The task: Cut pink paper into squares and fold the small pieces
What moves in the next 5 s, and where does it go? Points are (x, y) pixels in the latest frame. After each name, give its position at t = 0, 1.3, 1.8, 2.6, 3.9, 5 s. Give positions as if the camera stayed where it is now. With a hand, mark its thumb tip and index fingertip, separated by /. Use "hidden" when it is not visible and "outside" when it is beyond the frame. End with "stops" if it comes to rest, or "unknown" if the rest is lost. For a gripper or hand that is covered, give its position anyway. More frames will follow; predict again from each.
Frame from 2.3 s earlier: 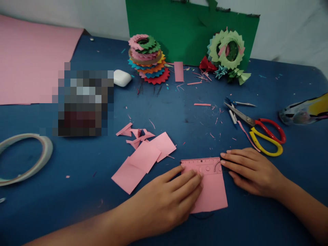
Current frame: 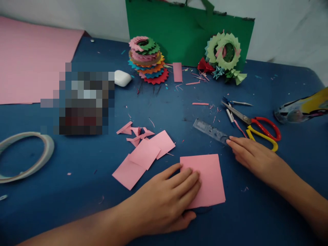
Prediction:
clear plastic ruler: (225, 139) (218, 162) stops
blue and silver drawing compass: (232, 108) (232, 108) (232, 108) (232, 108) (252, 77) (223, 143)
left hand: (196, 212)/(203, 184) (191, 198)/(202, 182) (189, 198)/(203, 182) (188, 196)/(203, 182) (203, 211)/(205, 172) (200, 205)/(205, 172)
right hand: (238, 152)/(227, 143) (238, 170)/(217, 168) (237, 170)/(217, 168) (238, 170)/(218, 168) (264, 81)/(269, 79) (207, 154)/(208, 161)

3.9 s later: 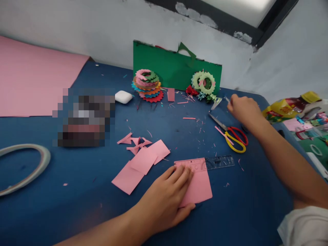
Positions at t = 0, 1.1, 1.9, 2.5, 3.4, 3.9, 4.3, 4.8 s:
large pink paper square: (193, 181) (193, 179) (192, 180) (194, 180) (193, 179) (200, 186) (200, 193) (199, 191)
clear plastic ruler: (205, 164) (204, 164) (204, 164) (205, 167) (200, 175) (238, 185) stops
blue and silver drawing compass: (223, 100) (208, 146) (210, 140) (200, 134) stops
left hand: (195, 204)/(195, 173) (193, 199)/(195, 172) (194, 200)/(194, 172) (191, 197)/(197, 181) (185, 176)/(184, 166) (188, 183)/(185, 183) (204, 205)/(206, 191) (208, 197)/(211, 181)
right hand: (231, 104)/(234, 103) (196, 156)/(197, 162) (197, 150)/(197, 157) (203, 140)/(209, 140) (198, 166)/(196, 157) (216, 188)/(210, 160) (204, 200)/(204, 189) (198, 203)/(201, 193)

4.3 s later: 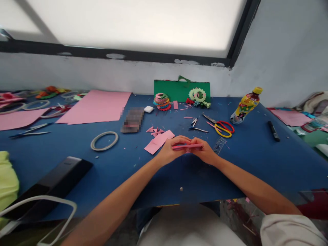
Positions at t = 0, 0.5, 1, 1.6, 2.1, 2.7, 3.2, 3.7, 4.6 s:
clear plastic ruler: (217, 150) (217, 150) (217, 150) (217, 150) (217, 150) (217, 150) (208, 158) (210, 156) (198, 143)
left hand: (188, 149)/(190, 145) (191, 147)/(195, 142) (190, 145)/(192, 140) (187, 142)/(187, 140) (182, 139)/(183, 139) (180, 152)/(180, 151) (184, 159)/(189, 153) (184, 156)/(187, 148) (188, 164)/(188, 155)
right hand: (189, 150)/(192, 149) (186, 151)/(189, 150) (187, 150)/(185, 144) (190, 147)/(187, 143) (192, 147)/(188, 143) (193, 141)/(193, 140) (212, 158)/(205, 150) (218, 156)/(206, 158) (198, 150)/(188, 146)

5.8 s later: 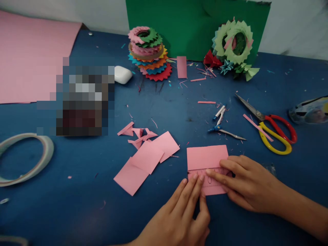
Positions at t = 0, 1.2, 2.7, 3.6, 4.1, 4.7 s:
blue and silver drawing compass: (222, 125) (222, 125) (244, 135) (216, 151) (215, 152) (231, 154)
left hand: (208, 224)/(206, 196) (215, 229)/(210, 189) (212, 222)/(213, 187) (201, 210)/(211, 190) (201, 210)/(210, 190) (201, 209)/(212, 186)
right hand: (227, 186)/(208, 172) (244, 181)/(225, 170) (227, 160)/(228, 162) (203, 170)/(201, 174) (203, 170)/(200, 174) (216, 169)/(215, 174)

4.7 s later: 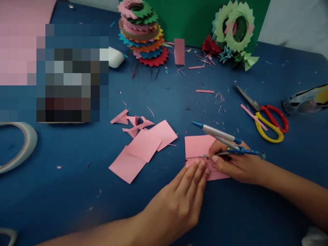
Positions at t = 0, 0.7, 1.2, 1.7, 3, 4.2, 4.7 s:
clear plastic ruler: (224, 163) (224, 162) (224, 163) (224, 163) (231, 170) (209, 193) (207, 189)
blue and silver drawing compass: (228, 141) (238, 142) (240, 138) (230, 147) (265, 192) (251, 170) (252, 175)
left hand: (198, 194)/(209, 172) (199, 195)/(210, 173) (198, 195)/(210, 173) (197, 195)/(209, 173) (207, 174)/(212, 164) (212, 177)/(208, 156) (207, 175)/(208, 154)
right hand: (214, 156)/(213, 161) (224, 155)/(221, 159) (225, 154)/(222, 157) (221, 157)/(223, 164) (238, 175)/(245, 179) (221, 166)/(228, 162) (222, 166)/(226, 163)

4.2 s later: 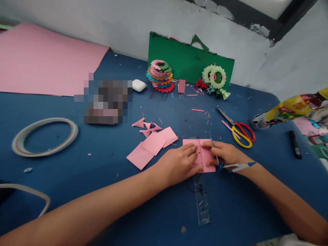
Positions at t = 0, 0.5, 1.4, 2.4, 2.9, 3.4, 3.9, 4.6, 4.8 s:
clear plastic ruler: (199, 181) (198, 176) (197, 170) stops

